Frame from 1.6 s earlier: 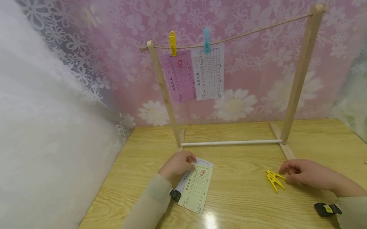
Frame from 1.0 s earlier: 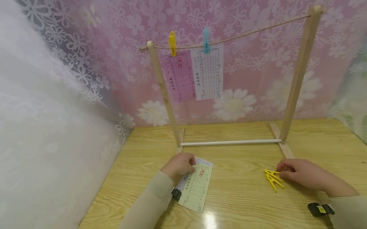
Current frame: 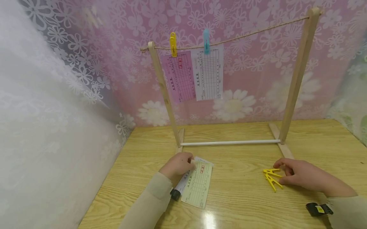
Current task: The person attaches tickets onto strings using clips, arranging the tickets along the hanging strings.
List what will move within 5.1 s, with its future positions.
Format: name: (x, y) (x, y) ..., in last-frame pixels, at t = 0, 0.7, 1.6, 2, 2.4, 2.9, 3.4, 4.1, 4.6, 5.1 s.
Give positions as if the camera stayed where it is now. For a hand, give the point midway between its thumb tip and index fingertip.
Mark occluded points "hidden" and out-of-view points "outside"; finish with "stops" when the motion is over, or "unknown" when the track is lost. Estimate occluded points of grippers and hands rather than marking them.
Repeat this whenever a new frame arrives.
pale yellow ticket: (197, 184) (200, 180) (203, 178) (204, 177) (204, 176) (205, 175) (207, 172) (209, 165) (212, 150) (220, 141)
yellow clothespin: (271, 172) (272, 172) (275, 169) (277, 167) (281, 163) (279, 160) (279, 155) (281, 145) (279, 133) (276, 120)
left hand: (197, 166) (198, 162) (200, 159) (201, 157) (201, 157) (202, 156) (203, 154) (206, 148) (208, 138) (214, 129)
right hand: (278, 174) (279, 173) (282, 169) (283, 165) (284, 161) (283, 156) (285, 151) (287, 144) (285, 134) (283, 120)

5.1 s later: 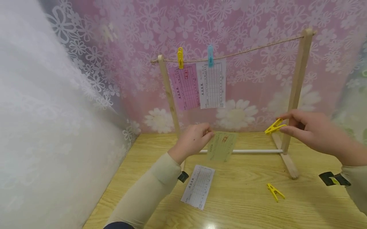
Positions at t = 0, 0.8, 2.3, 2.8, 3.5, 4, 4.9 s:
pale yellow ticket: (222, 146) (228, 129) (244, 85) (243, 81) (241, 81) (240, 81) (247, 81)
yellow clothespin: (275, 127) (269, 97) (253, 42) (247, 45) (246, 50) stops
left hand: (216, 135) (223, 116) (235, 70) (235, 66) (234, 65) (234, 67) (229, 81)
right hand: (282, 128) (277, 96) (261, 36) (255, 39) (251, 44) (250, 46) (263, 46)

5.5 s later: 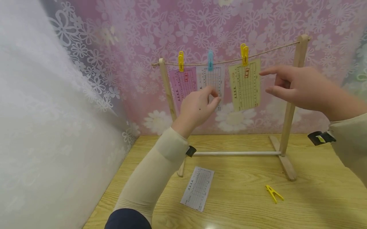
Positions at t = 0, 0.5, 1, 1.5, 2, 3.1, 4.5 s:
yellow clothespin: (274, 193) (274, 193) (274, 193) (274, 193) (274, 193) (274, 193) (270, 186)
left hand: (222, 98) (221, 116) (214, 136) (209, 150) (202, 161) (200, 168) (200, 170)
right hand: (266, 83) (273, 105) (281, 133) (284, 154) (283, 174) (276, 193) (275, 187)

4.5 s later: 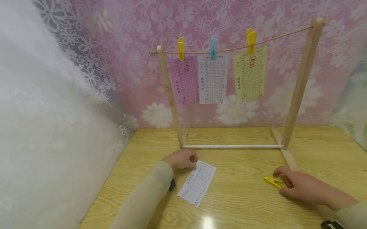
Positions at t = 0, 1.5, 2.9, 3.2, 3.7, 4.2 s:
white ticket: (197, 183) (201, 179) (219, 164) (221, 151) (226, 142) (233, 133)
yellow clothespin: (274, 182) (276, 172) (286, 146) (290, 138) (290, 127) (288, 119)
left hand: (200, 165) (200, 160) (215, 145) (217, 137) (220, 129) (225, 121)
right hand: (277, 183) (282, 169) (292, 143) (296, 136) (297, 125) (295, 115)

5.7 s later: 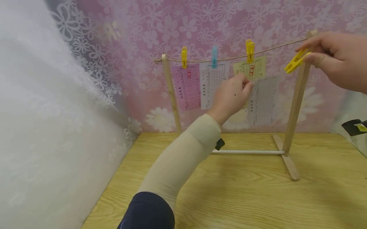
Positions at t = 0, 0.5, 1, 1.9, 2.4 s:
white ticket: (263, 102) (269, 91) (277, 84) (276, 80) (276, 80)
yellow clothespin: (297, 61) (288, 39) (287, 38) (286, 46) (286, 44)
left hand: (254, 87) (261, 76) (268, 67) (271, 64) (272, 65)
right hand: (308, 52) (299, 30) (293, 29) (293, 40) (294, 38)

